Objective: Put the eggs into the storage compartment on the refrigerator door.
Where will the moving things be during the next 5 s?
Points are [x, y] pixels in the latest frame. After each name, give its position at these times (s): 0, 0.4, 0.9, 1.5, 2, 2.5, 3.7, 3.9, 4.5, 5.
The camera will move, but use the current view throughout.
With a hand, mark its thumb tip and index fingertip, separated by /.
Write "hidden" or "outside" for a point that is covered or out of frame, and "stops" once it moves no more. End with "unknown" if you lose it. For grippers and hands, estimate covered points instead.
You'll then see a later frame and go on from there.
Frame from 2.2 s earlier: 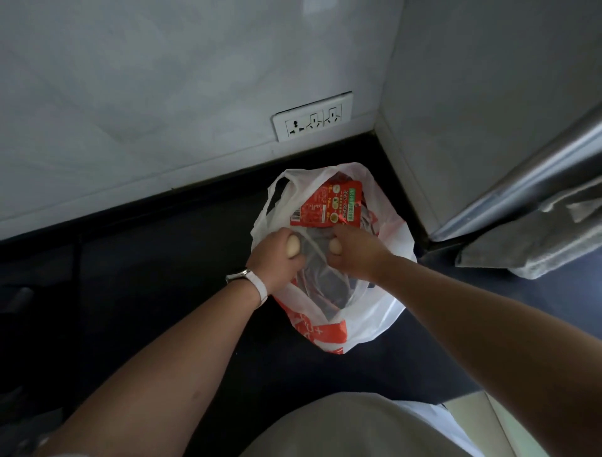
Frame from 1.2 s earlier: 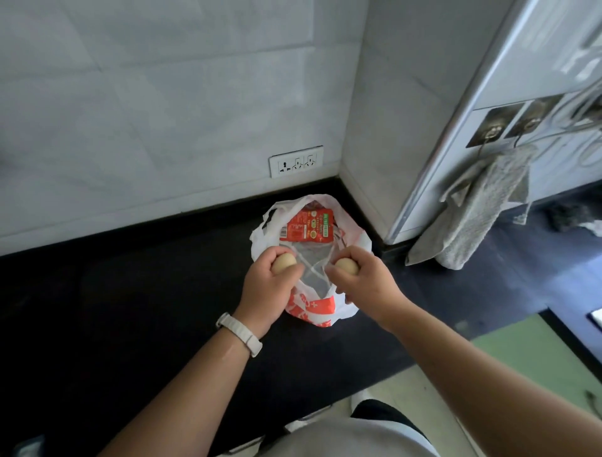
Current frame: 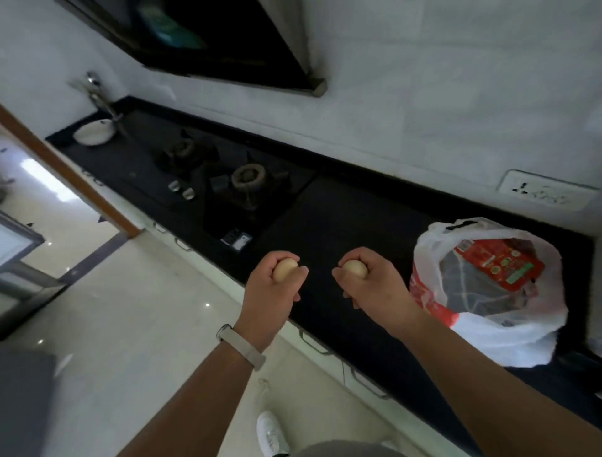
light brown egg: [285, 270] [145, 278] outside outside outside outside outside outside outside outside
light brown egg: [355, 269] [223, 268] [49, 291] outside outside outside outside outside outside outside
left hand: [304, 267]/[301, 260] [158, 270]/[152, 265] outside outside outside outside outside outside outside outside
right hand: [333, 269]/[339, 266] [199, 272]/[204, 272] [21, 304]/[25, 303] outside outside outside outside outside outside outside

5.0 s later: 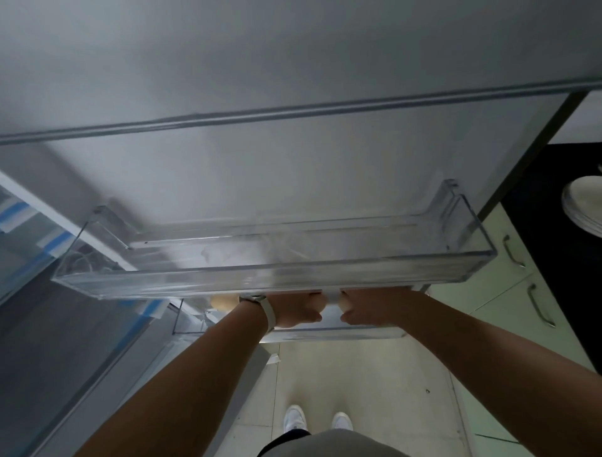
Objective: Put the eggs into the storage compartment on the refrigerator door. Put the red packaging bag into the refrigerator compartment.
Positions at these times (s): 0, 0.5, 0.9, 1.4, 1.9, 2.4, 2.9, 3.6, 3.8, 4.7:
left hand: [322, 316]/[318, 306] [321, 317]/[321, 306] [316, 307]/[318, 285] [304, 327]/[308, 300] [272, 371]/[285, 340] outside unknown
right hand: [342, 316]/[348, 306] [341, 318]/[347, 310] [346, 302]/[355, 294] [353, 335]/[354, 307] [326, 395]/[345, 359] outside unknown

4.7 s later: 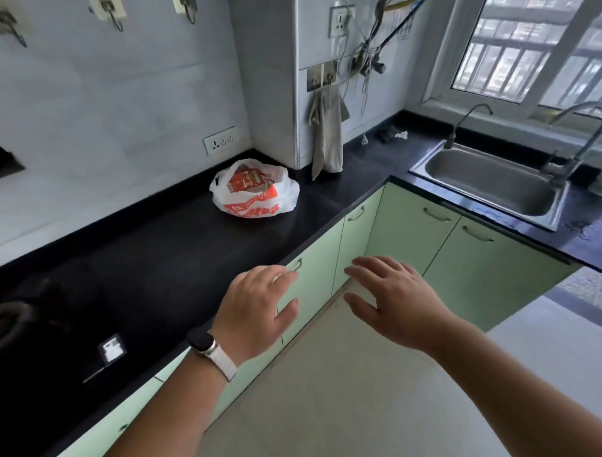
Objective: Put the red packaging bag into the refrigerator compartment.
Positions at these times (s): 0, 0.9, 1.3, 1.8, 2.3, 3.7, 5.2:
red packaging bag: [247, 180] [247, 180] [247, 180] [247, 180] [247, 180] [241, 179] [259, 171]
left hand: [295, 297]/[291, 278] [313, 183]/[303, 178] [285, 170]/[277, 168] [263, 165]/[257, 162] [256, 174]/[250, 172] [225, 185]/[226, 185] [252, 166]/[251, 166]
right hand: [346, 294]/[346, 272] [332, 175]/[325, 175] [308, 167]/[304, 169] [283, 158]/[281, 158] [264, 170]/[262, 167] [253, 175]/[254, 176] [275, 163]/[274, 165]

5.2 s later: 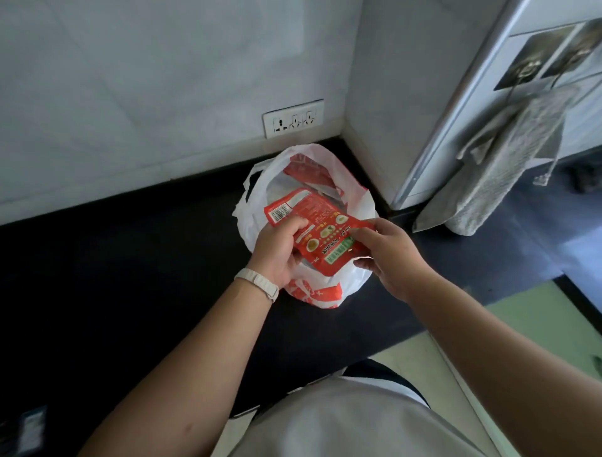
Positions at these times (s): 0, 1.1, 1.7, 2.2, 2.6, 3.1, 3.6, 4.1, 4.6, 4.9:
red packaging bag: [318, 231] [377, 330] outside hidden hidden hidden hidden hidden hidden hidden
left hand: [308, 222]/[309, 214] [360, 308]/[347, 289] outside unknown
right hand: [352, 230]/[350, 230] [382, 303]/[367, 266] outside unknown

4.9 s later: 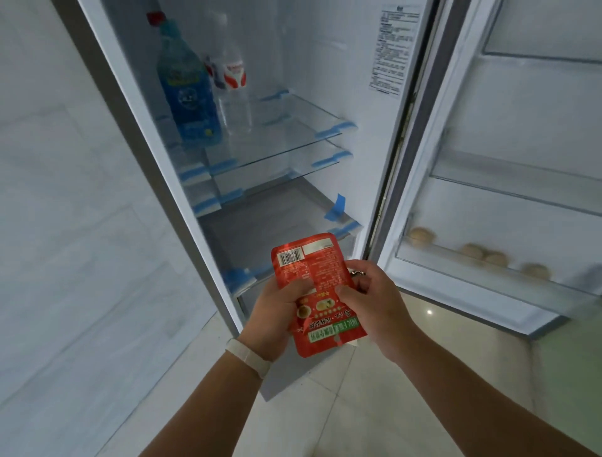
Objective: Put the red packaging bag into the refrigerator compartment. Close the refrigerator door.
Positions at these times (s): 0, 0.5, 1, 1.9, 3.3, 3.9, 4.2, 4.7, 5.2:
red packaging bag: [317, 294] [307, 260] [292, 237] [264, 215] [268, 221] stops
left hand: [313, 279]/[311, 273] [300, 254]/[301, 252] [287, 238]/[285, 235] [259, 217]/[262, 216] [292, 222]/[281, 217] [307, 216]/[297, 206] [315, 226]/[311, 215] [405, 271]/[405, 253] [601, 342]/[594, 311]
right hand: [333, 283]/[341, 267] [317, 244]/[320, 234] [301, 232]/[303, 223] [271, 212]/[273, 207] [308, 214]/[306, 211] [331, 200]/[332, 196] [345, 223]/[352, 220] [445, 288]/[457, 281] outside

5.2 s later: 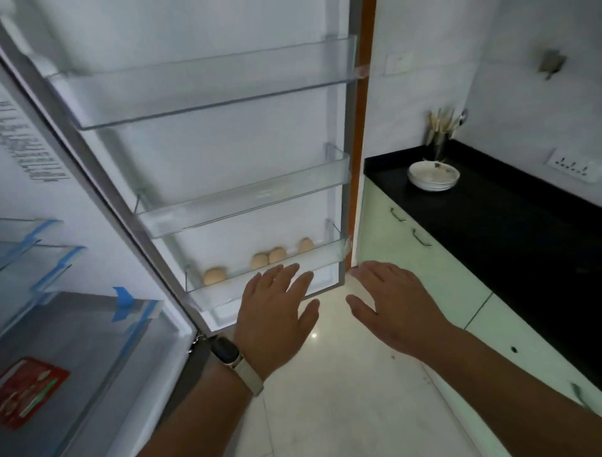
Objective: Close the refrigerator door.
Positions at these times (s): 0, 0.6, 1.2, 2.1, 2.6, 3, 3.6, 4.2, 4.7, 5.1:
light brown egg: [306, 246] hidden hidden hidden hidden [313, 271] [313, 311] hidden hidden hidden
refrigerator door: [226, 155] [226, 155] [226, 155] [226, 155] [250, 157] [260, 170] [257, 175] [195, 234] [99, 246] outside
left hand: [312, 301]/[306, 276] [428, 253]/[408, 233] [387, 200]/[367, 183] [350, 179]/[338, 160] [352, 190]/[343, 169] [348, 201]/[345, 187] [356, 253]/[334, 238] [400, 288]/[374, 270] [318, 382]/[249, 416] outside
right hand: [351, 297]/[353, 278] [488, 242]/[466, 231] [470, 196]/[448, 188] [359, 157]/[351, 132] [351, 159]/[356, 124] [365, 175]/[367, 142] [387, 201]/[392, 155] [405, 252]/[370, 196] [307, 382]/[255, 299] outside/[51, 450]

